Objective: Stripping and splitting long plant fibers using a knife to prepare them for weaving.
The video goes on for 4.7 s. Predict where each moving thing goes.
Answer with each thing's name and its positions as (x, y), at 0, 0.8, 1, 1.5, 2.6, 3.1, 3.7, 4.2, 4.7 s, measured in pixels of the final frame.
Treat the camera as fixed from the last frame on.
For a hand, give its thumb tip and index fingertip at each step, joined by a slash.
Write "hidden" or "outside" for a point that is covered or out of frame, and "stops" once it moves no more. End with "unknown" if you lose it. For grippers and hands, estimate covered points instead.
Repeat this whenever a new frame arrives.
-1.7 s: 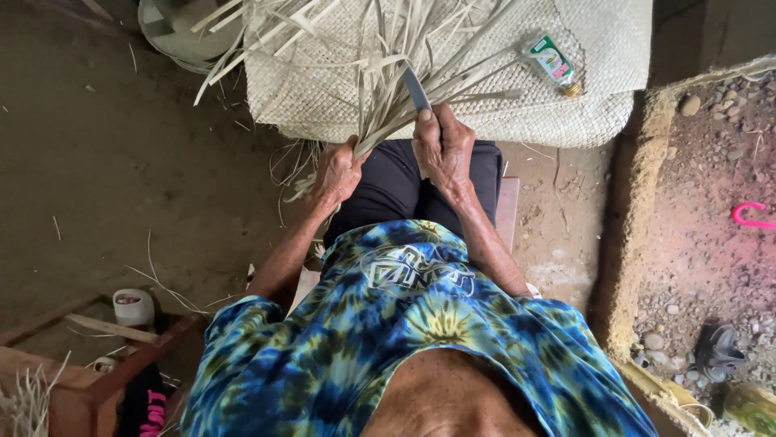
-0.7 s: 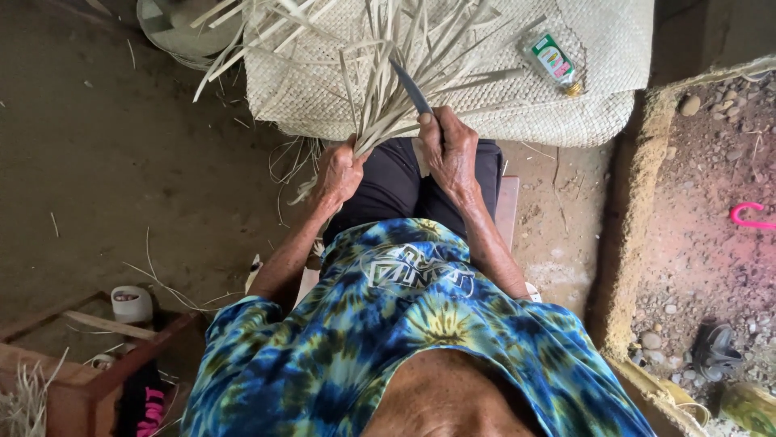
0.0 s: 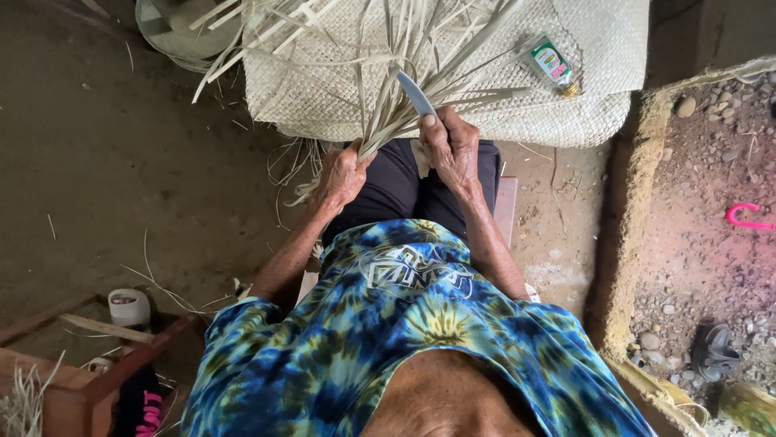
knife: (424, 108) (419, 97) (429, 95) (454, 124) (409, 109) (412, 106) (437, 151) (615, 198) (453, 128)
bundle of plant fiber strips: (388, 112) (396, 120) (401, 122) (387, 116) (368, 97) (376, 104) (374, 87) (336, 74) (347, 74)
left hand: (378, 153)/(369, 149) (373, 161)/(371, 153) (372, 162)/(373, 154) (338, 142)/(342, 135) (330, 141)/(332, 133) (339, 145)/(340, 138) (331, 119)/(335, 114) (293, 100)/(293, 98) (302, 107)/(309, 105)
right hand: (431, 115)/(423, 133) (430, 110)/(419, 127) (437, 108)/(424, 126) (483, 128)/(483, 151) (415, 123)/(417, 134) (418, 116)/(416, 130) (446, 162)/(441, 175) (619, 222)/(651, 180) (458, 142)/(441, 155)

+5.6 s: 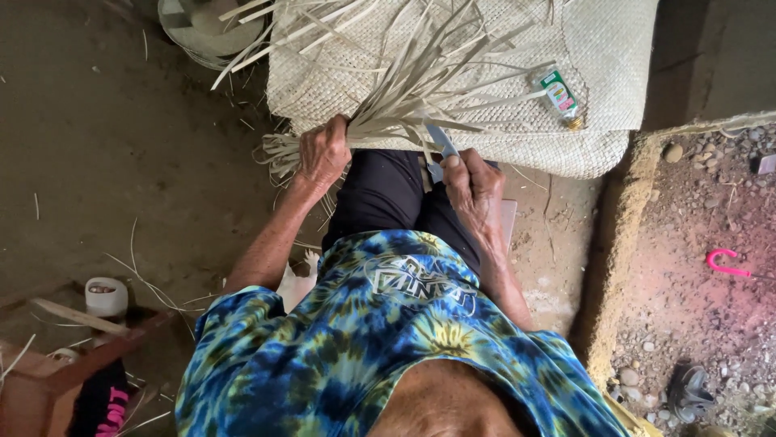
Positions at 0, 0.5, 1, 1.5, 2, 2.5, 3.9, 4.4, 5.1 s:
knife: (449, 153) (433, 133) (639, 198) (443, 140) (433, 139) (447, 151) (712, 261) (503, 184) (432, 150)
bundle of plant fiber strips: (388, 107) (393, 116) (352, 97) (371, 109) (379, 125) (377, 118) (335, 116) (343, 121) (374, 143)
left hand: (341, 124)/(344, 124) (347, 129)/(349, 132) (316, 120)/(315, 125) (329, 127)/(330, 132) (339, 135)/(340, 138) (342, 134)/(340, 138) (301, 129)/(298, 133) (315, 144)/(307, 152) (351, 145)/(343, 147)
right hand: (453, 155)/(443, 172) (440, 149)/(440, 163) (628, 211)/(606, 212) (447, 151)/(448, 163) (436, 148)/(437, 159) (451, 156)/(449, 171) (740, 256)/(720, 224) (512, 195)/(490, 210) (442, 159)/(440, 166)

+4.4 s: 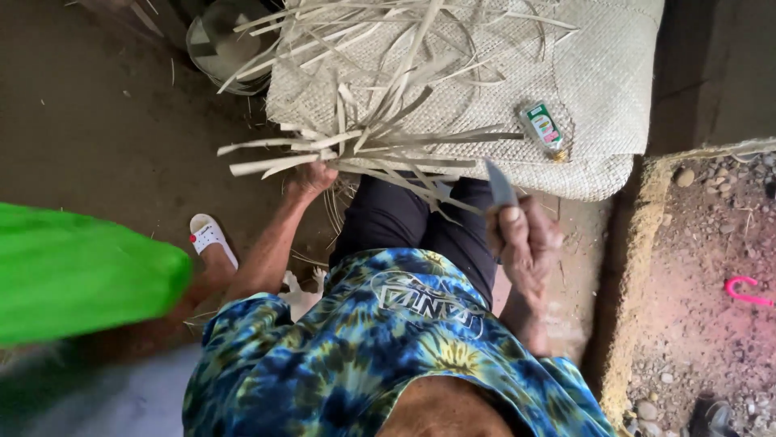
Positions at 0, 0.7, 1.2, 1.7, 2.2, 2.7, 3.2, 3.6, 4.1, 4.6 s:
knife: (506, 200) (439, 166) (437, 169) (593, 228) (556, 167) (457, 139) (425, 131) (410, 123) (424, 128) (444, 119)
bundle of plant fiber strips: (352, 138) (382, 160) (383, 159) (355, 142) (321, 124) (320, 98) (325, 96) (328, 97) (328, 102) (339, 110)
left hand: (324, 159)/(316, 167) (360, 160)/(352, 162) (358, 159)/(347, 160) (326, 147)/(322, 142) (312, 162)/(307, 167) (329, 140)/(325, 159) (318, 131)/(346, 160) (316, 131)/(346, 157) (324, 131)/(346, 162) (336, 136)/(347, 165)
right hand: (514, 211)/(493, 225) (448, 175)/(445, 182) (443, 176)/(442, 187) (594, 234)/(591, 238) (564, 178)/(541, 194) (467, 145)/(450, 167) (434, 137)/(422, 155) (422, 130)/(410, 147) (433, 136)/(420, 152) (454, 128)/(436, 142)

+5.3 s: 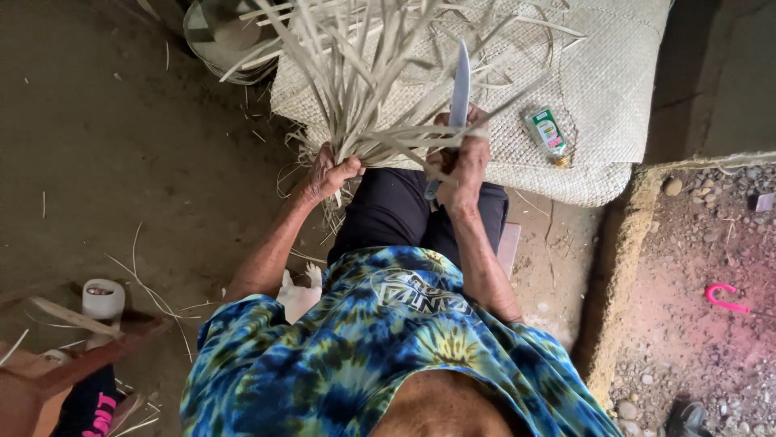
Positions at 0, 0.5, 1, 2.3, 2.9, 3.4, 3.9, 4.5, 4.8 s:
knife: (457, 118) (428, 124) (427, 119) (429, 125) (434, 127) (442, 118) (724, 115) (475, 155) (444, 131)
bundle of plant fiber strips: (354, 117) (345, 119) (345, 122) (346, 124) (357, 130) (370, 134) (298, 113) (321, 100) (339, 109)
left hand: (368, 157)/(360, 173) (347, 164)/(350, 169) (355, 182)/(356, 180) (352, 169)/(349, 162) (359, 169)/(364, 173) (375, 177)/(362, 192) (304, 159)/(303, 151) (322, 135)/(335, 149) (354, 140)/(346, 153)
right hand: (486, 128)/(452, 114) (437, 131)/(423, 152) (438, 122)/(427, 151) (441, 129)/(429, 152) (445, 130)/(436, 153) (445, 124)/(435, 148) (701, 116)/(680, 123) (476, 165)/(465, 173) (407, 149)/(420, 119)

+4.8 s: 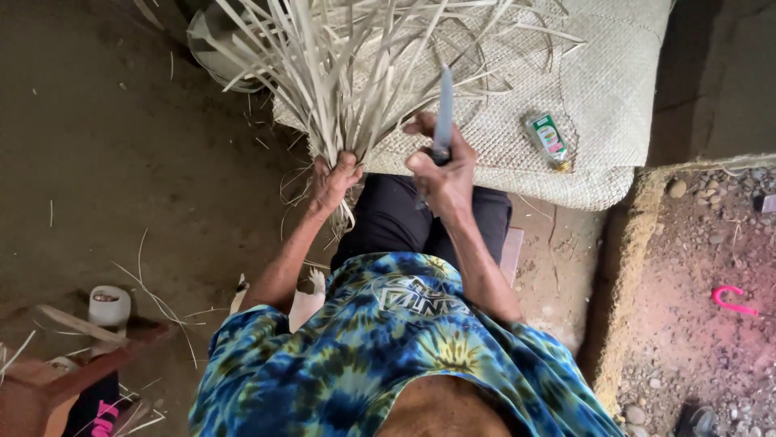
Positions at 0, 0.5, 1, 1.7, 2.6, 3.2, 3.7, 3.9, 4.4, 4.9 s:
knife: (443, 136) (437, 125) (458, 163) (453, 127) (476, 155) (431, 146) (440, 139) (459, 130) (497, 152) (528, 124)
bundle of plant fiber strips: (339, 115) (348, 118) (349, 114) (363, 123) (329, 112) (343, 125) (357, 134) (368, 142) (376, 121) (311, 82)
left hand: (355, 146)/(346, 158) (365, 147)/(363, 166) (363, 141)/(357, 171) (371, 162)/(364, 175) (345, 140)/(338, 154) (358, 150)/(363, 159) (364, 161)/(358, 173) (379, 168)/(367, 182) (384, 146)/(360, 166) (334, 113)/(341, 134)
right hand: (406, 155)/(418, 124) (412, 129)/(419, 133) (462, 170)/(440, 186) (464, 131)/(448, 142) (454, 167)/(449, 171) (437, 148)/(419, 162) (444, 139)/(427, 150) (461, 122)/(444, 141) (507, 149)/(492, 161) (534, 120)/(522, 134)

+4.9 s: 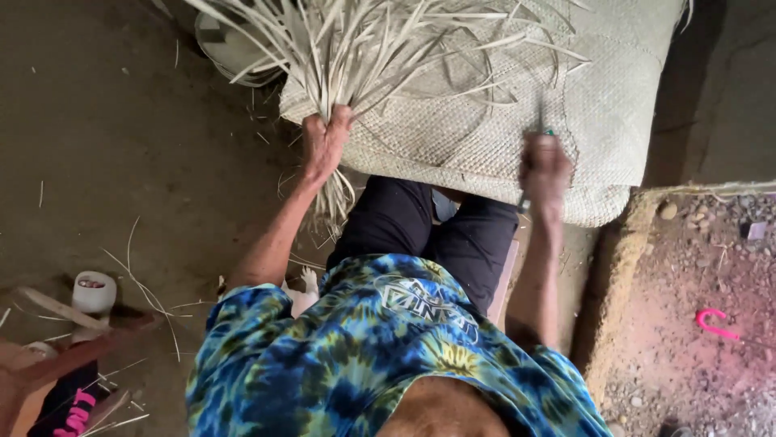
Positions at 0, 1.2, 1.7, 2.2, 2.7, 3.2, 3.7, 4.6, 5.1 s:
knife: (538, 140) (451, 136) (453, 125) (462, 136) (465, 146) (466, 153) (478, 162) (525, 186) (554, 201)
bundle of plant fiber strips: (330, 78) (405, 121) (415, 129) (408, 146) (409, 175) (397, 173) (400, 169) (390, 178) (370, 166)
left hand: (350, 110)/(353, 133) (398, 165)/(398, 154) (415, 164)/(405, 176) (397, 172)/(387, 164) (400, 198)/(403, 191) (412, 195)/(413, 187) (407, 190)/(401, 177) (393, 186)/(391, 180) (386, 182)/(381, 172)
right hand: (545, 136)/(531, 149) (428, 135)/(434, 150) (426, 139)/(428, 153) (430, 150)/(450, 167) (436, 185)/(443, 193) (437, 187)/(442, 172) (438, 184)/(454, 160) (428, 190)/(441, 176) (556, 202)/(548, 190)

